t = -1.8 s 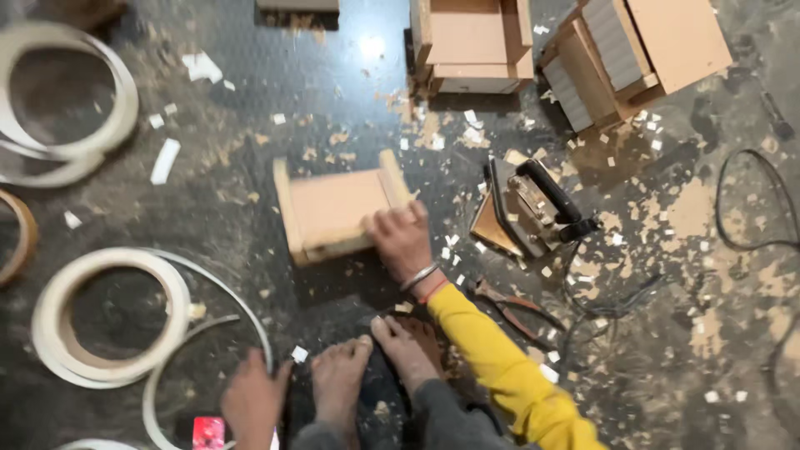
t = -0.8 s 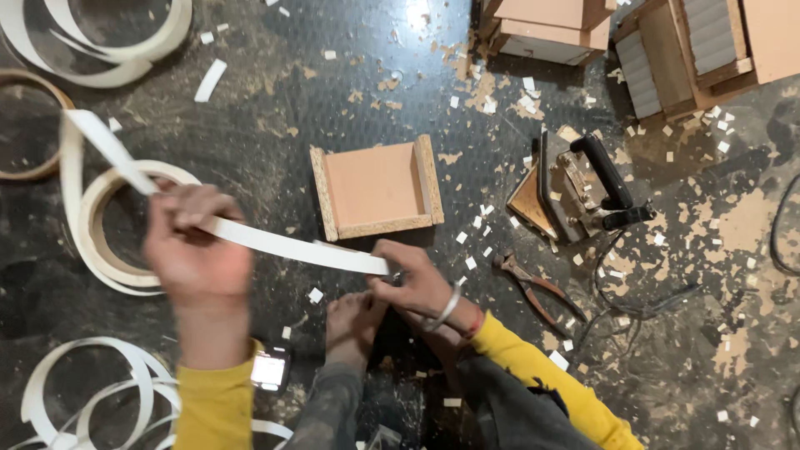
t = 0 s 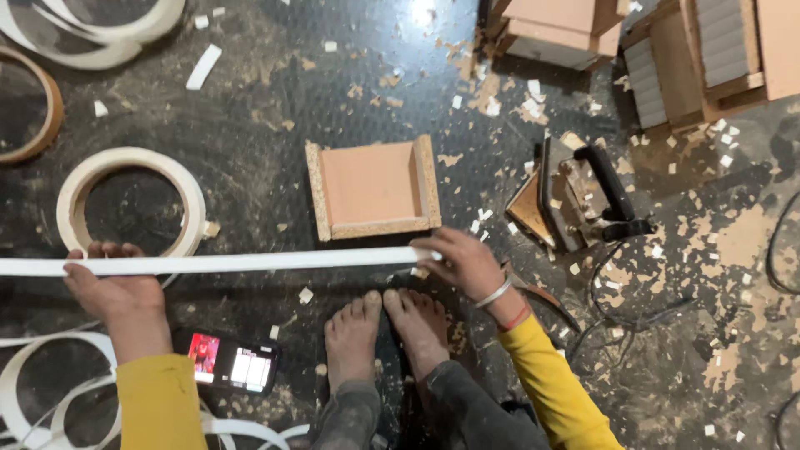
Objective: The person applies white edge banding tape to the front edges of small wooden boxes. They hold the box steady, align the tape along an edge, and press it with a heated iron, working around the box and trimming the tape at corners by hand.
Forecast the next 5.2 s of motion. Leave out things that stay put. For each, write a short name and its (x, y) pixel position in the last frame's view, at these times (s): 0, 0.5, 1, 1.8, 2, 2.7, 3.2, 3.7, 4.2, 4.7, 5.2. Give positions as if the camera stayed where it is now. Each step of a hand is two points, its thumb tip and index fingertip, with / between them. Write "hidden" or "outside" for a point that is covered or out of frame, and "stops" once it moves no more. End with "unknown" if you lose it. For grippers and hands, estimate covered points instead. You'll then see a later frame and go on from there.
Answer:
long white edge banding strip: (162, 265) (163, 205) (165, 208) (173, 221) (175, 221) (177, 234) (177, 232) (176, 234) (170, 235) (117, 228) (121, 261)
metal iron with black handle: (589, 195) (589, 195) (589, 195) (589, 195) (589, 195) (589, 195) (593, 203) (570, 233) (471, 267) (418, 245) (372, 256)
left hand: (56, 270)/(74, 252) (293, 244)/(251, 214) (392, 240)/(399, 211) (431, 239)/(421, 212) (428, 240)/(418, 214) (399, 263)/(399, 246) (397, 265)/(397, 251) (413, 265)/(412, 250) (421, 265)/(419, 253) (350, 245)/(352, 234) (352, 258)/(350, 249)
right hand: (422, 263)/(416, 241) (443, 237)/(437, 213) (418, 240)/(412, 221) (455, 234)/(454, 217) (448, 243)/(439, 216) (430, 261)/(428, 242) (579, 173)/(622, 140) (574, 215)/(586, 219) (475, 251)/(498, 243) (423, 220)/(452, 213) (388, 224)/(415, 216)

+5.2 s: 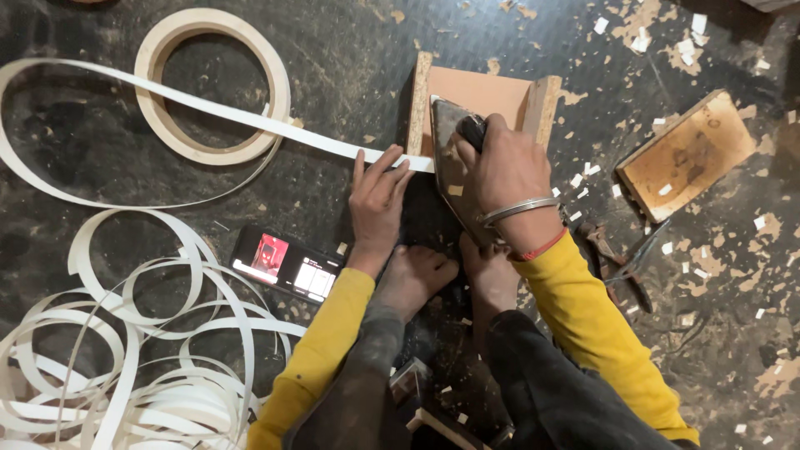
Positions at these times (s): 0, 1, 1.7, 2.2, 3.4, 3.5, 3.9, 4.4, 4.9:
long white edge banding strip: (206, 108) (230, 89) (197, 89) (190, 181) stops
metal iron with black handle: (472, 170) (461, 170) (540, 198) (455, 169) (419, 161) (418, 160) (458, 173) (602, 204) (711, 188)
left hand: (408, 173)/(408, 162) (397, 166)/(393, 153) (377, 164)/(372, 166) (316, 176)/(312, 181) (325, 214)/(299, 200) (324, 214)/(299, 200) (330, 199)/(294, 191) (426, 192)/(433, 169) (414, 192)/(415, 181)
right hand: (460, 142)/(490, 139) (443, 151)/(474, 144) (528, 190)/(545, 173) (416, 180)/(439, 164) (365, 182)/(387, 171) (365, 181)/(386, 168) (410, 195)/(432, 185) (601, 183)/(608, 167) (631, 174)/(657, 137)

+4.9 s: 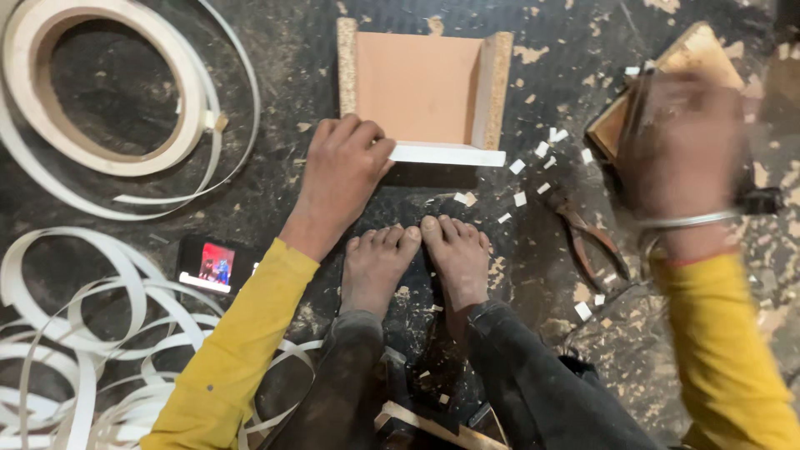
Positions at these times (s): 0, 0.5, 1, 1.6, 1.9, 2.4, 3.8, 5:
left hand: (387, 163)/(386, 152) (396, 157)/(395, 147) (418, 80)/(407, 40) (388, 119)/(373, 80) (381, 108)/(362, 76) (346, 84)/(343, 80) (366, 101)/(351, 88) (366, 97)/(354, 87)
right hand: (614, 123)/(641, 78) (482, 163)/(479, 140) (406, 153)/(421, 92) (409, 120)/(433, 82) (445, 112)/(485, 77) (507, 117)/(509, 83) (498, 187)/(509, 191) (507, 180)/(506, 179)

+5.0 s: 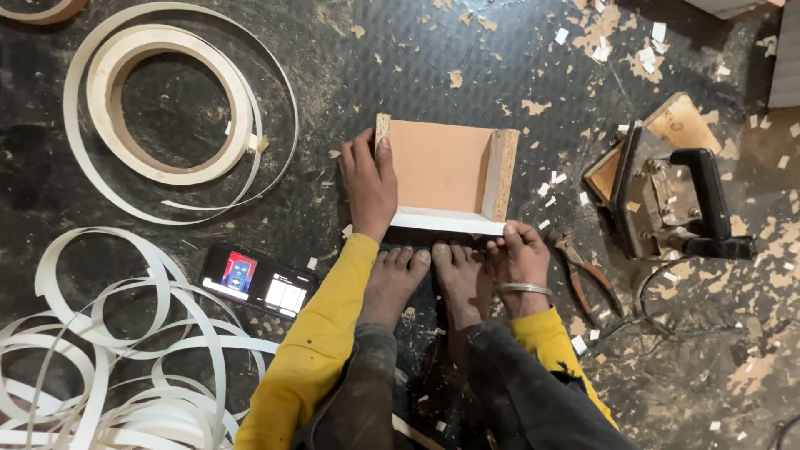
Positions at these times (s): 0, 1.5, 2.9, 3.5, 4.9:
small open chipboard box: (444, 174) (444, 174) (444, 174) (444, 174) (456, 101)
long white edge banding strip: (112, 200) (112, 200) (112, 200) (112, 200) outside
left hand: (385, 142)/(375, 132) (403, 130)/(373, 98) (390, 97)/(370, 66) (337, 139)/(348, 126) (337, 144)/(328, 143)
right hand: (509, 225)/(508, 224) (463, 137)/(506, 108) (490, 109)/(510, 87) (535, 158)/(525, 142) (430, 198)/(459, 135)

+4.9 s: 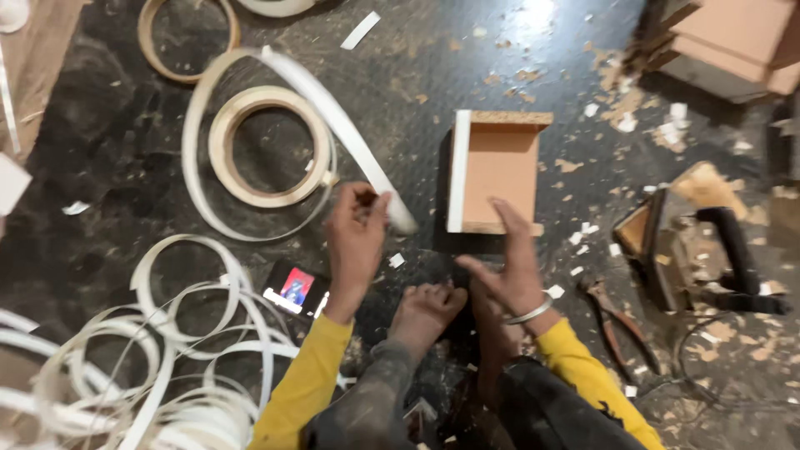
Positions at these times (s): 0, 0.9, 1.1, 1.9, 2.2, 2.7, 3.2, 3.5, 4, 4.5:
long white edge banding strip: (294, 77) (295, 148) (306, 154) (313, 161) (318, 164) (331, 158) (322, 152) (311, 146) (293, 147) (294, 150)
metal iron with black handle: (702, 252) (702, 252) (702, 252) (702, 252) (702, 252) (691, 258) (627, 268) (557, 258) (510, 243) (489, 235)
left hand: (386, 202)/(378, 200) (483, 242)/(489, 225) (483, 242)/(483, 227) (479, 241)/(477, 227) (468, 238)/(472, 224) (468, 247)/(472, 235) (480, 258)/(485, 244) (486, 255)/(490, 240) (453, 256)/(459, 243) (439, 262)/(427, 226)
right hand: (464, 256)/(495, 202) (504, 246)/(503, 223) (514, 247)/(518, 226) (515, 247)/(518, 228) (509, 245)/(512, 226) (700, 255)/(738, 255) (635, 266)/(664, 266) (561, 259)/(591, 253) (520, 244)/(555, 248) (493, 234)/(529, 237)

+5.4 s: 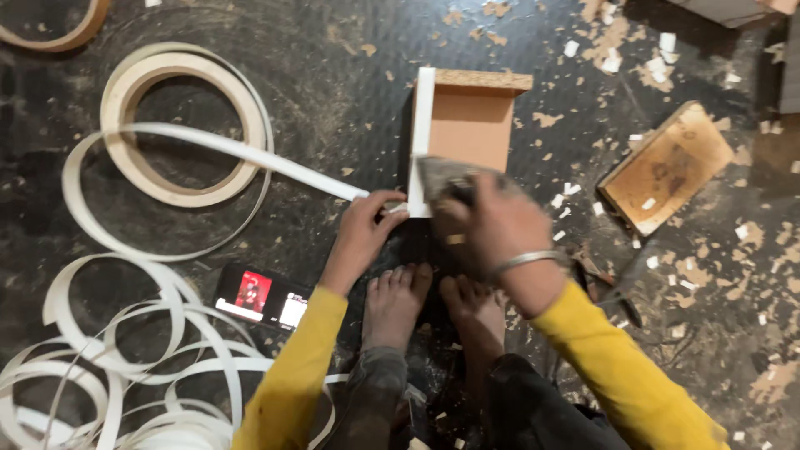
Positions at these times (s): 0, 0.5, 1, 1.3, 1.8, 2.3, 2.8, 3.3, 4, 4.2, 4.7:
long white edge banding strip: (219, 144) (209, 135) (136, 234) stops
metal iron with black handle: (465, 209) (498, 210) (469, 204) (430, 201) (455, 204) (628, 201) (694, 172) stops
left hand: (402, 218)/(396, 203) (410, 208)/(405, 195) (358, 199)/(348, 194) (309, 203)/(294, 199) (311, 213)/(284, 214) (438, 235)/(446, 205) (425, 226)/(436, 205) (434, 167)/(422, 123) (392, 143)/(386, 129) (402, 146)/(396, 137) (418, 136)/(399, 139)
right hand: (447, 201)/(481, 182) (489, 187)/(526, 186) (432, 194)/(469, 179) (363, 207)/(397, 190) (392, 221)/(419, 195) (648, 178)/(657, 163) (593, 200)/(604, 162) (453, 184)/(464, 162) (520, 174)/(513, 141) (568, 170)/(539, 152) (451, 157)/(468, 133)

